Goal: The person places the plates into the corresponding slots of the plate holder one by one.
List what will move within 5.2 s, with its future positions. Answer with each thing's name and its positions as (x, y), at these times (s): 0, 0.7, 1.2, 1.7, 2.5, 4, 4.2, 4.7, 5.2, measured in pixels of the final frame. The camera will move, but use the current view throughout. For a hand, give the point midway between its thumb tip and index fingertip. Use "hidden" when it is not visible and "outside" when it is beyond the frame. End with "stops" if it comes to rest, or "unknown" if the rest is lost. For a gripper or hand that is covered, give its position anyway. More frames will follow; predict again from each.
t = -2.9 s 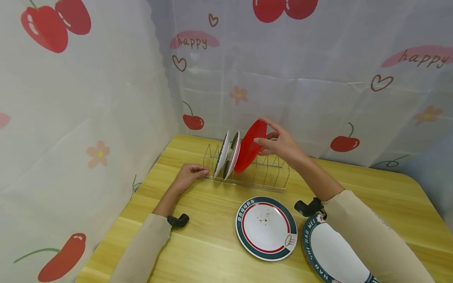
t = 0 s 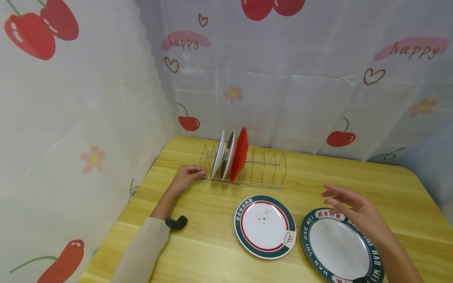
large white plate with lettered teal rim: (340, 248) (340, 248) (340, 248) (340, 248) (339, 247) (347, 251) (348, 244) (324, 227) (324, 181)
right hand: (328, 193) (356, 205) (374, 215) (377, 231) (366, 248) (382, 231) (386, 225) (388, 206) (380, 178)

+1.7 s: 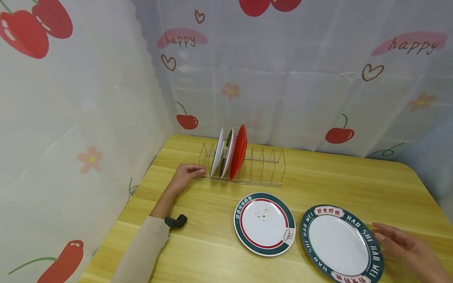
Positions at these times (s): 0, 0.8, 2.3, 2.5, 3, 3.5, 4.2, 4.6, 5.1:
large white plate with lettered teal rim: (340, 245) (339, 246) (349, 242) (350, 234) (345, 212) (337, 179) (316, 153) (289, 145) (268, 146)
right hand: (376, 227) (365, 245) (381, 227) (385, 221) (387, 202) (379, 175) (349, 139) (314, 127) (283, 129)

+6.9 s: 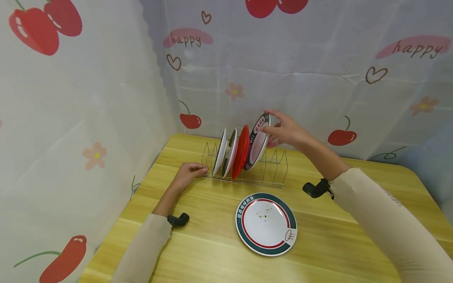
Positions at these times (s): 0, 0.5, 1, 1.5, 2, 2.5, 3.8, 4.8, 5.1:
large white plate with lettered teal rim: (258, 142) (252, 147) (251, 149) (252, 153) stops
right hand: (263, 120) (254, 126) (256, 128) (261, 136) (277, 170) (289, 187) (283, 207) (282, 208) (283, 211)

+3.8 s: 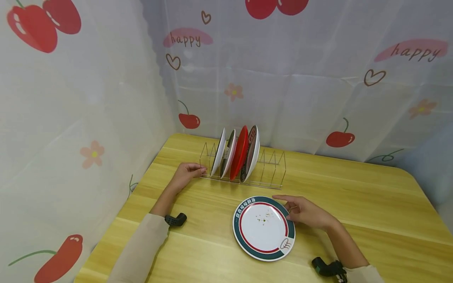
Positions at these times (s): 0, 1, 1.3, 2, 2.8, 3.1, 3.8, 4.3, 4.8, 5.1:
white plate with teal rim and red ring: (264, 228) (264, 228) (264, 233) (266, 229) (304, 169) (300, 150) (280, 145) (271, 148) (264, 151) (263, 152)
right hand: (280, 208) (279, 209) (280, 212) (281, 208) (334, 155) (325, 136) (293, 128) (279, 133) (271, 136) (268, 136)

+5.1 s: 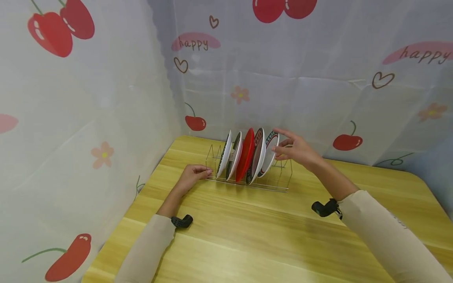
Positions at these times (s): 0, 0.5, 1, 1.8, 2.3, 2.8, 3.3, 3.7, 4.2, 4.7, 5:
red plate: (245, 155) (245, 155) (245, 155) (245, 155) (245, 155) (245, 155) (245, 155) (251, 159) (263, 162) stops
large white plate with lettered teal rim: (256, 156) (256, 156) (256, 156) (256, 156) (256, 156) (256, 156) (256, 156) (264, 157) (274, 158) stops
white plate with teal rim and red ring: (269, 154) (269, 155) (269, 155) (267, 157) (267, 160) (268, 161) (268, 161) (276, 158) (286, 159) stops
metal wire plate rack: (248, 174) (248, 174) (248, 174) (248, 174) (248, 174) (248, 174) (248, 173) (252, 174) (259, 179) stops
left hand: (213, 171) (213, 171) (213, 171) (214, 170) (213, 171) (213, 170) (212, 166) (217, 178) (226, 192) (215, 161) (220, 160)
right hand: (275, 138) (275, 138) (275, 140) (274, 143) (275, 145) (303, 150) (291, 168) (297, 164) (301, 159) (305, 155) (291, 157)

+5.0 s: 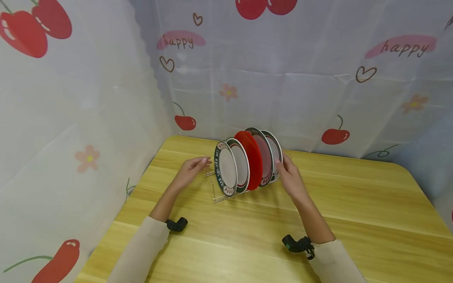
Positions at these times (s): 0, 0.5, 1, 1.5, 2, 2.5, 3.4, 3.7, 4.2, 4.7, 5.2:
red plate: (253, 160) (256, 157) (260, 152) stops
large white plate with lettered teal rim: (265, 156) (266, 152) (268, 145) (270, 142) (270, 142) (271, 142) (262, 142) stops
white plate with teal rim and red ring: (276, 155) (277, 150) (278, 139) (281, 139) (281, 139) (281, 140) (260, 133) stops
metal wire plate rack: (249, 177) (250, 177) (251, 181) (254, 184) (254, 184) (254, 184) (260, 188) stops
left hand: (210, 159) (214, 168) (219, 185) (216, 174) (221, 147) (231, 151) (234, 169) (235, 171) (228, 157) (231, 151) (233, 157)
right hand: (280, 153) (283, 152) (286, 145) (297, 145) (291, 161) (289, 167) (295, 160) (296, 159) (301, 171) (296, 182) unknown

